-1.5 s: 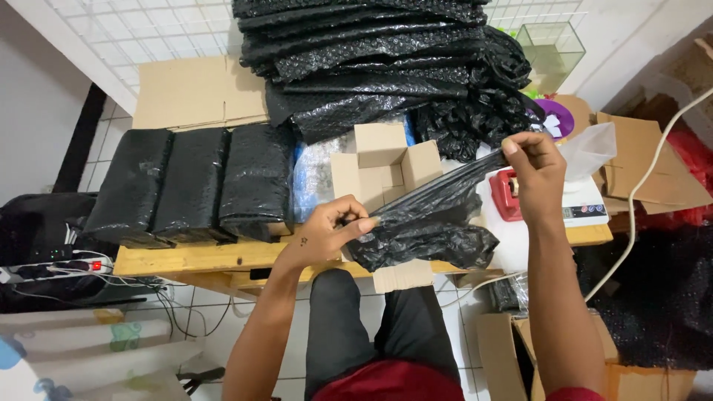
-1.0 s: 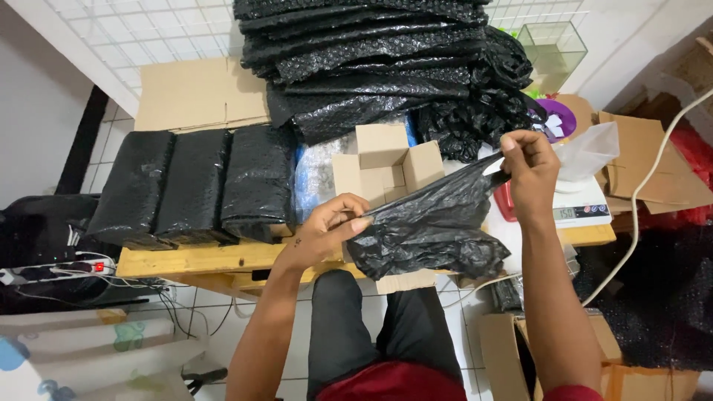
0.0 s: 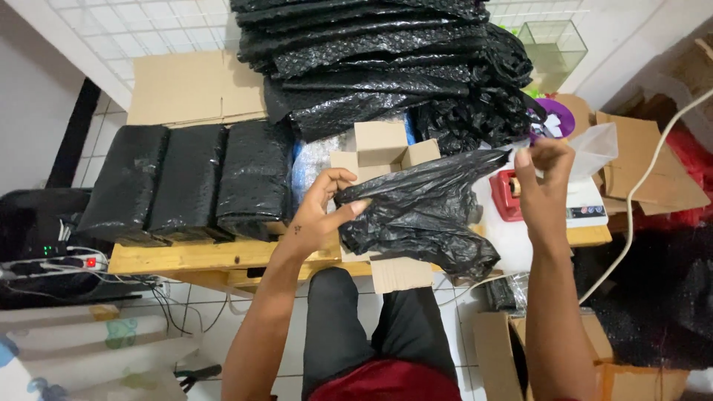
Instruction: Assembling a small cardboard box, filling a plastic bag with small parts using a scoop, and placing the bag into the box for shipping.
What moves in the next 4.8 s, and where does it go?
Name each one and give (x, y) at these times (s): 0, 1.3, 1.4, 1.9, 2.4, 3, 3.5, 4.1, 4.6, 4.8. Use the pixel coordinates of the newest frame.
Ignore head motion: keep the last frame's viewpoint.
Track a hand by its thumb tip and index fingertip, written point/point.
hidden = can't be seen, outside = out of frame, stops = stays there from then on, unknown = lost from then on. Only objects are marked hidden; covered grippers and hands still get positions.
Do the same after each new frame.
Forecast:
black plastic carrier bag: (418, 212) (434, 179) (429, 181) (417, 187) (425, 185) (422, 181) (426, 179) (414, 175) (415, 181) (422, 186)
small open cardboard box: (387, 173) (408, 225) (407, 224) (396, 217) (393, 224) stops
left hand: (361, 206)/(350, 177) (394, 216)/(368, 195) (388, 228)/(360, 207) (349, 205)/(342, 182) (369, 204)/(355, 195) (346, 196)/(354, 182) (332, 195)/(351, 176) (327, 193)/(339, 183) (331, 207)/(346, 185) (340, 206)/(358, 189)
right hand: (525, 150)/(538, 142) (496, 181)/(498, 172) (490, 188)/(491, 180) (462, 211)/(469, 202) (483, 198)/(487, 189) (472, 223)/(479, 199) (508, 189)/(514, 182) (475, 224)/(491, 188) (484, 252)/(481, 201) (491, 175)/(495, 154)

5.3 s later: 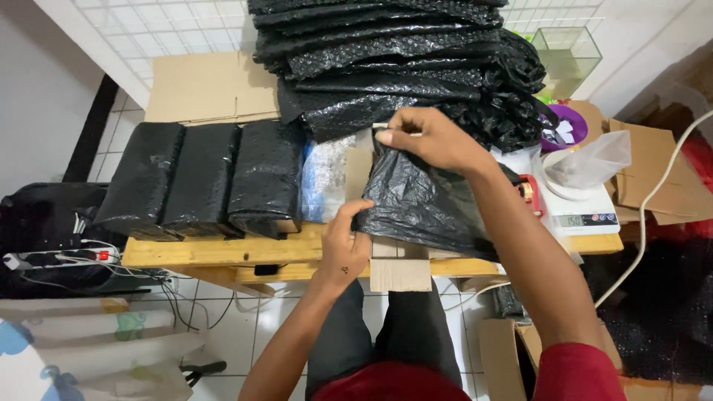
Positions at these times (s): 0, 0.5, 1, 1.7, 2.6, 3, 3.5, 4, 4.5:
black plastic carrier bag: (429, 204) (438, 204) (454, 197) (445, 206) (447, 200) (436, 192) stops
left hand: (356, 223)/(372, 206) (406, 246)/(387, 234) (410, 250)/(408, 230) (422, 255)/(419, 225) (452, 246)/(436, 217) (551, 179)/(542, 174) (603, 149)/(588, 131) (585, 139)/(583, 145) (583, 144)/(583, 141)
right hand: (383, 138)/(391, 141) (386, 160)/(389, 158) (381, 166)/(377, 161) (425, 157)/(434, 160) (484, 137)/(492, 132) (637, 131)/(643, 126) (618, 159)/(623, 148) (619, 169)/(623, 161) (618, 164)/(627, 154)

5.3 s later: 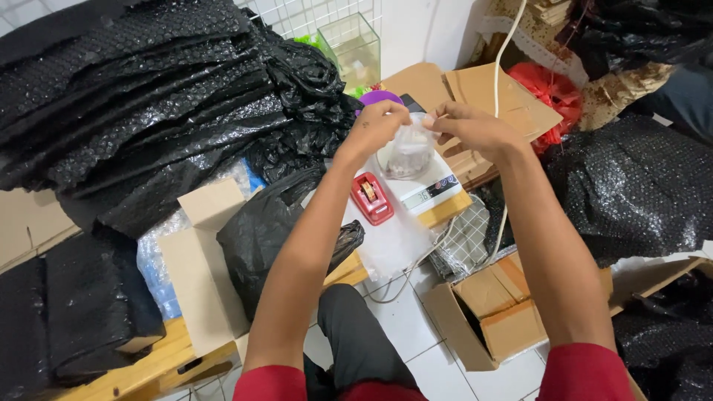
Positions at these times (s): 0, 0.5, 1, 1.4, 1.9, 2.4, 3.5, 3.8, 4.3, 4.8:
clear bag of small white parts: (409, 149) (410, 142) (412, 137) (411, 139) (404, 115) (265, 142) (173, 274) (134, 271) (149, 233) (146, 217)
left hand: (409, 118)/(409, 112) (392, 110)/(402, 100) (375, 104)/(394, 99) (374, 104)/(377, 104) (348, 70)/(343, 78) (134, 54)/(155, 73) (99, 264)/(115, 256) (64, 290)/(46, 203) (163, 264)/(185, 235) (147, 262)/(170, 266)
right hand: (432, 126)/(430, 126) (435, 122)/(441, 106) (451, 98)/(451, 93) (457, 104)/(462, 106) (440, 48)/(464, 45) (296, 27)/outside (163, 253)/(168, 244) (99, 224)/(136, 230) (60, 167)/(110, 180) (194, 318)/(187, 259)

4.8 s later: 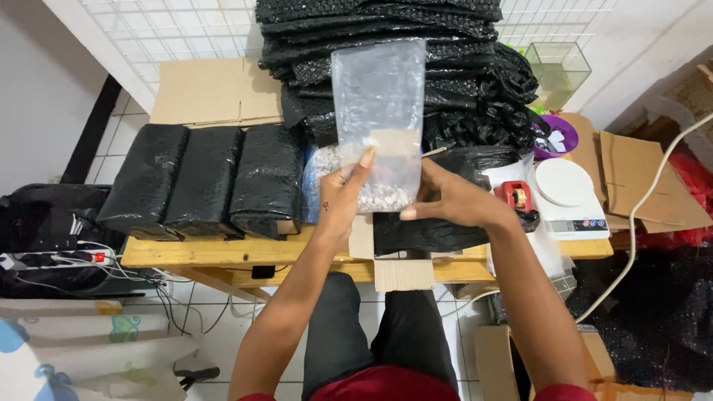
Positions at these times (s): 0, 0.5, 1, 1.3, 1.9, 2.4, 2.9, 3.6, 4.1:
clear bag of small white parts: (380, 128) (382, 128) (395, 140) (395, 170) (391, 185) (395, 194) (398, 193) (401, 196) (404, 211)
left hand: (369, 161)/(376, 174) (374, 159)/(380, 179) (383, 150)/(387, 173) (365, 174)/(371, 191) (370, 168)/(368, 203) (363, 164)/(366, 198) (386, 183)/(387, 170) (396, 204)/(386, 169) (376, 192)/(371, 189)
right hand: (398, 218)/(397, 174) (420, 219)/(414, 197) (422, 152)/(420, 171) (422, 153)/(419, 157) (417, 166)/(414, 183) (400, 204)/(403, 167) (414, 181)/(411, 180) (428, 168)/(422, 177) (421, 177)/(422, 174)

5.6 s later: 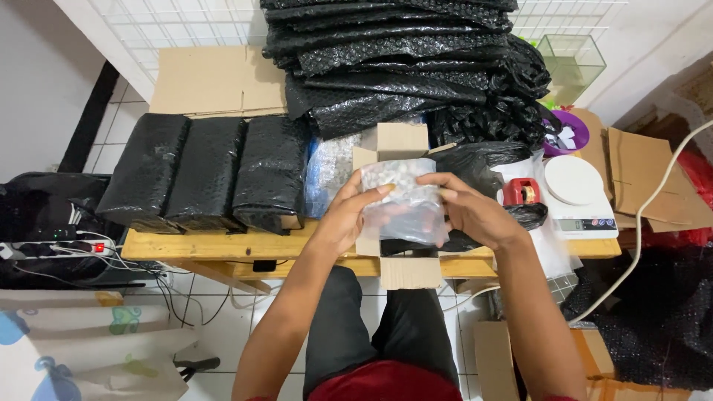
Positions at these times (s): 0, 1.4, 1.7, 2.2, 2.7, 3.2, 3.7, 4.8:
black plastic carrier bag: (468, 173) (468, 173) (468, 173) (468, 173) (468, 173) (468, 173) (452, 188) (443, 197)
clear bag of small white parts: (402, 198) (400, 183) (403, 184) (420, 193) (440, 226) (514, 197) (526, 213) (485, 228)
left hand: (389, 188)/(383, 168) (380, 181)/(382, 164) (383, 177)/(383, 160) (409, 186)/(407, 166) (441, 210)/(449, 199) (460, 166)/(458, 152) (510, 225)/(496, 231) (471, 224)/(490, 211)
right hand: (444, 195)/(419, 182) (436, 173)/(444, 161) (434, 181)/(428, 172) (455, 194)/(454, 189) (439, 228)/(429, 185) (514, 196)/(511, 181) (529, 213)/(520, 205) (456, 219)/(461, 211)

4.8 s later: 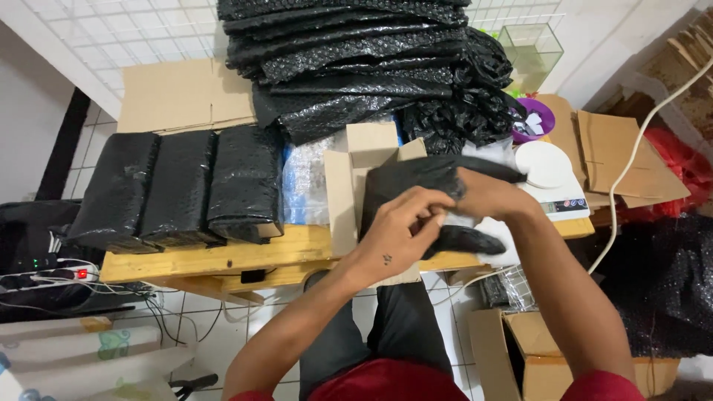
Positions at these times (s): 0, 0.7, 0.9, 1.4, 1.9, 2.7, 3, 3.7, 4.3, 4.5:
black plastic carrier bag: (414, 192) (428, 219) (446, 216) (444, 231) (452, 240) (453, 237) (453, 235) (453, 227) (410, 184) (405, 176)
left hand: (436, 215)/(452, 201) (499, 287)/(511, 300) (459, 257)/(466, 253) (394, 241)/(398, 196) (406, 256)/(405, 187) (388, 257)/(395, 211) (396, 248)/(402, 205) (393, 246)/(399, 204) (362, 216)/(352, 181) (362, 215)/(350, 176)
right hand: (430, 212)/(435, 203) (467, 207)/(462, 198) (471, 212)/(465, 204) (470, 249)/(464, 239) (466, 262)/(459, 251) (458, 271)/(450, 262) (454, 272)/(446, 264) (444, 220)/(434, 214) (517, 215)/(482, 210) (510, 188)/(505, 210)

